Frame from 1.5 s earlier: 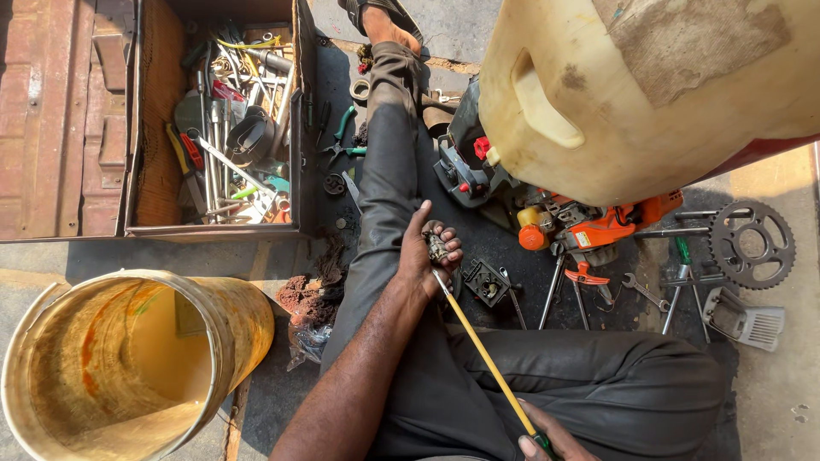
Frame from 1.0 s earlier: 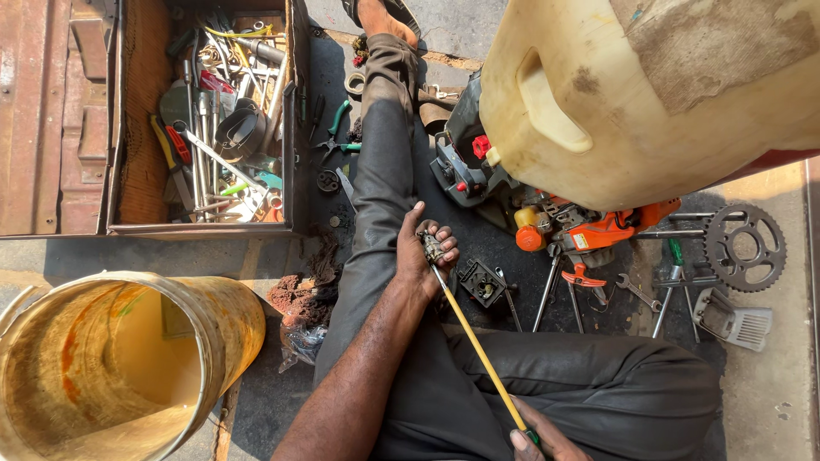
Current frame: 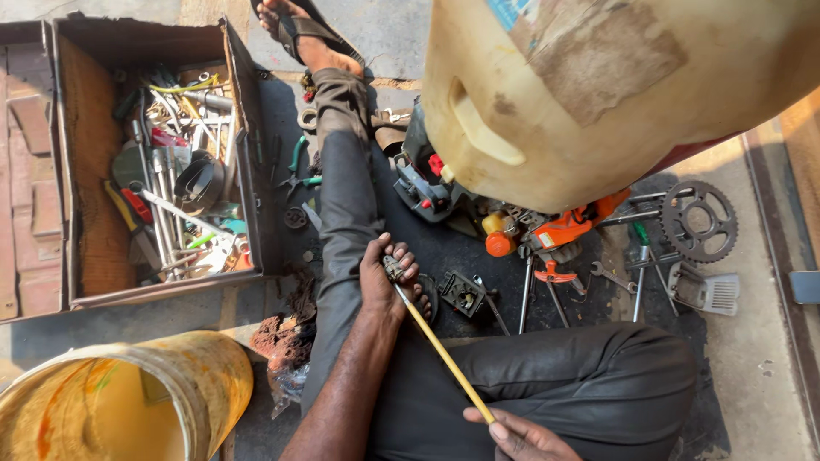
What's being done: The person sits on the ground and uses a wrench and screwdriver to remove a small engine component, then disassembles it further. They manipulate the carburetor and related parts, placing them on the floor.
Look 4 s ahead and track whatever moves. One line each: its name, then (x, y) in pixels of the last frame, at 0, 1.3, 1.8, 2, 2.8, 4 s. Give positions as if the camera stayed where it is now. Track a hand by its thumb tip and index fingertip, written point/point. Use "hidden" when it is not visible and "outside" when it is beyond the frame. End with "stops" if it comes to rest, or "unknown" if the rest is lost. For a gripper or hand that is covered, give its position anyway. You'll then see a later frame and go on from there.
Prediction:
long screwdriver with yellow shaft and green handle: hidden (496, 380) (496, 362) (496, 365) (498, 359) (503, 362)
left hand: (383, 234)/(387, 250) (360, 240)/(393, 251) (380, 238)/(396, 248) stops

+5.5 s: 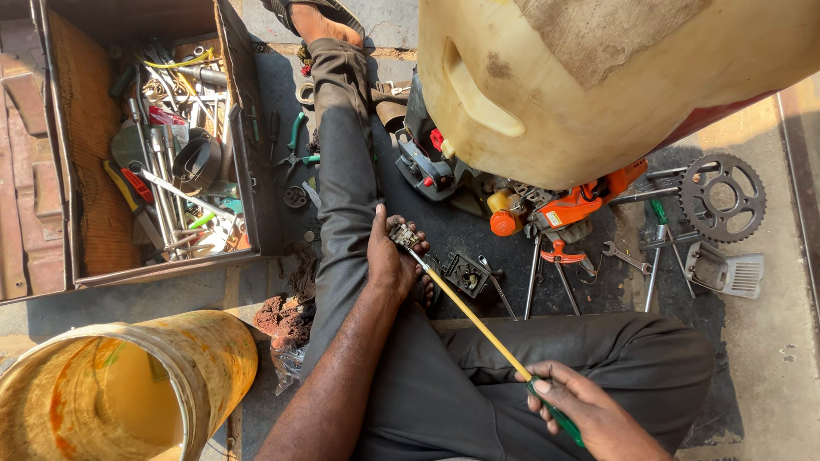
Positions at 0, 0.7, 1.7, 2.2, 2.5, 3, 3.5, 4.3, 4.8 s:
long screwdriver with yellow shaft and green handle: (500, 347) (501, 349) (510, 339) (503, 345) (511, 339) (510, 340) (515, 339) (526, 343) (518, 343)
left hand: (382, 207)/(401, 223) (409, 210)/(411, 224) stops
right hand: (536, 382)/(528, 367) (541, 382)/(524, 367) (540, 367)/(538, 345) (530, 380)/(521, 361) (535, 377)/(544, 346) (543, 369)/(541, 344) (539, 373)/(541, 341) (543, 374)/(547, 353) (537, 372)/(536, 357)

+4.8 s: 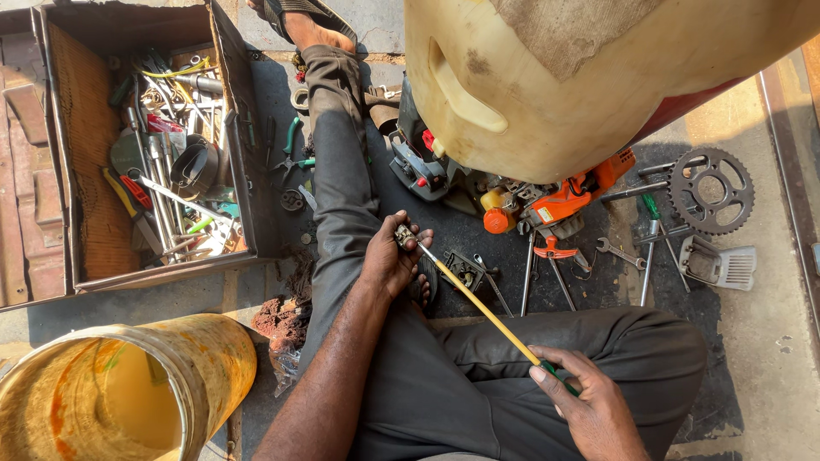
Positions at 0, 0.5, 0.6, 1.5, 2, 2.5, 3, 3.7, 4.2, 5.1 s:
long screwdriver with yellow shaft and green handle: (512, 338) (503, 344) (499, 343) (497, 340) (505, 337) (524, 330) (529, 318) (532, 311) (529, 310) (534, 321)
small metal carburetor: (405, 237) (406, 239) (406, 241) (404, 240) (406, 237) (412, 238) (414, 235) (417, 238) (416, 237) (425, 246)
left hand: (400, 213)/(409, 226) (401, 218)/(409, 222) (402, 219)/(409, 224) (399, 213)/(402, 226) (397, 208)/(403, 227) (401, 209)/(412, 229) (400, 207)/(416, 230) (402, 212)/(416, 229) (402, 210)/(419, 233) (411, 216)/(425, 237)
right hand: (532, 367)/(531, 352) (541, 375)/(523, 364) (542, 373)/(518, 368) (529, 382)/(522, 358) (527, 372)/(535, 345) (542, 368)/(545, 334) (547, 345)/(556, 319) (536, 323)/(542, 319) (522, 313)/(530, 311) (500, 304)/(509, 303)

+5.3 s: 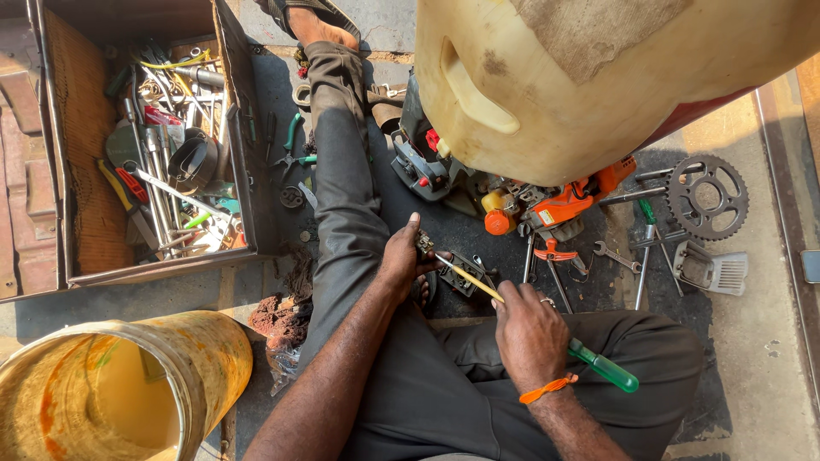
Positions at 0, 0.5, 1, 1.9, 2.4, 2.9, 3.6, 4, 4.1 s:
long screwdriver with yellow shaft and green handle: (534, 321) (539, 324) (538, 345) (579, 302) (485, 356) (488, 349) (480, 354) (486, 346) (489, 346)
small metal carburetor: (424, 246) (420, 242) (427, 252) (404, 240) (404, 226) (405, 225) (400, 228) stops
left hand: (411, 216)/(426, 235) (410, 214)/(426, 234) (418, 222)/(435, 244) (394, 208)/(405, 217) (398, 192)/(400, 213) (400, 197)/(399, 212) (395, 197)/(396, 213) (387, 197)/(391, 211) (387, 196)/(391, 210)
right hand: (496, 302)/(505, 298) (488, 299)/(497, 289) (486, 307)/(493, 297) (495, 360)/(490, 339) (499, 397)/(501, 370) (495, 382)/(497, 357) (502, 383)/(480, 377) (498, 370)/(498, 342) (503, 367)/(507, 336)

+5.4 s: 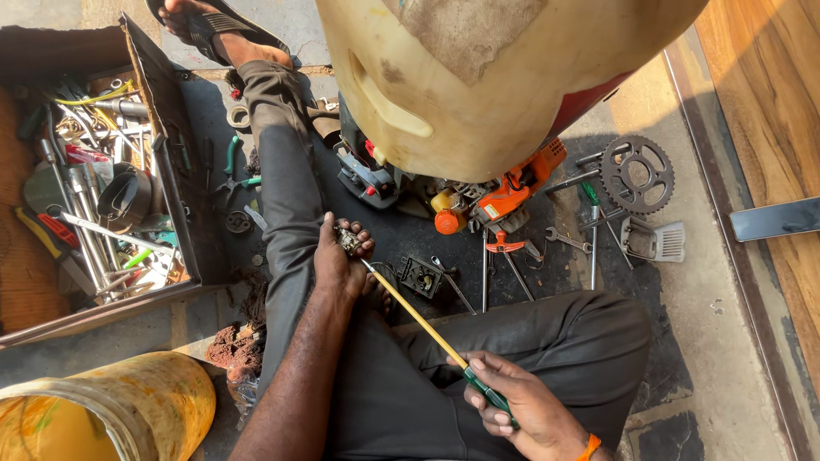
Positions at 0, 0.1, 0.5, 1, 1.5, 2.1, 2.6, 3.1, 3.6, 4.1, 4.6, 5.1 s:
long screwdriver with yellow shaft and green handle: (441, 342) (443, 340) (451, 333) (460, 327) (466, 320) (466, 318) (467, 316) (469, 317) (472, 313) (483, 301) (495, 307) (498, 324)
small metal carburetor: (348, 241) (346, 240) (353, 236) (357, 235) (357, 236) (357, 233) (359, 233) (359, 234) (359, 234) (369, 241) (376, 258) (380, 279)
left hand: (327, 212)/(345, 227) (325, 215)/(343, 227) (324, 213)/(349, 222) (325, 214)/(351, 220) (326, 214)/(353, 220) (324, 214)/(355, 218) (324, 212)/(354, 217) (325, 211)/(356, 216) (325, 213)/(356, 218) (359, 220)/(365, 219) (369, 239)/(374, 245) (375, 261)/(378, 266)
right hand: (476, 365)/(456, 362) (466, 368)/(454, 352) (485, 358)/(470, 345) (484, 356)/(485, 329) (485, 352)/(490, 313) (486, 340)/(485, 320) (480, 341)/(483, 311) (490, 337)/(491, 308) (490, 342)/(490, 310) (499, 318)/(503, 298) (512, 321)/(519, 309) (493, 329)/(499, 320)

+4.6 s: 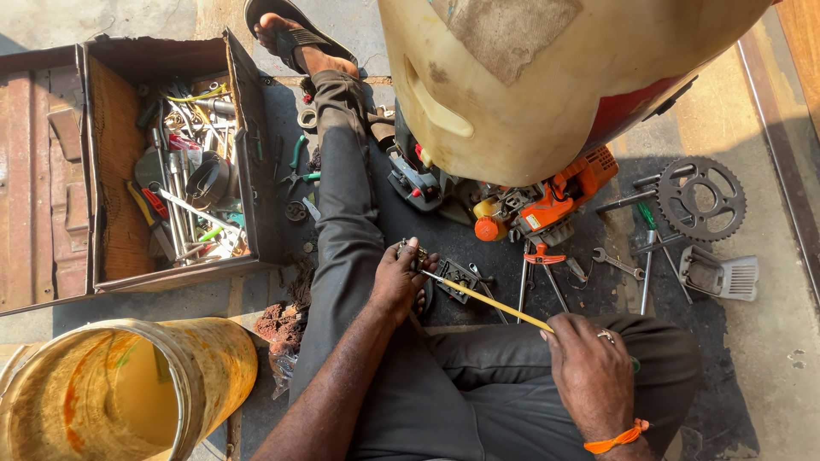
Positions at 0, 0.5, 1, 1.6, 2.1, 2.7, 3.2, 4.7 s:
long screwdriver with yellow shaft and green handle: (529, 319) (531, 337) (528, 336) (534, 327) (535, 329) (527, 350) (531, 348) (517, 325)
small metal carburetor: (416, 259) (418, 279) (417, 275) (417, 274) (418, 275) (419, 277) (427, 278) (418, 269)
left hand: (411, 240)/(416, 246) (414, 261)/(417, 267) (416, 257)/(418, 262) (417, 258)/(419, 264) (417, 258)/(420, 265) (421, 261)/(422, 266) (423, 255)/(429, 263) (416, 248)/(418, 257)
right hand: (545, 335)/(554, 324) (524, 340)/(532, 333) (506, 332)/(519, 332) (491, 321)/(501, 312) (475, 316)/(482, 302) (460, 320)/(466, 309) (542, 380)/(556, 346) (529, 377)/(519, 353)

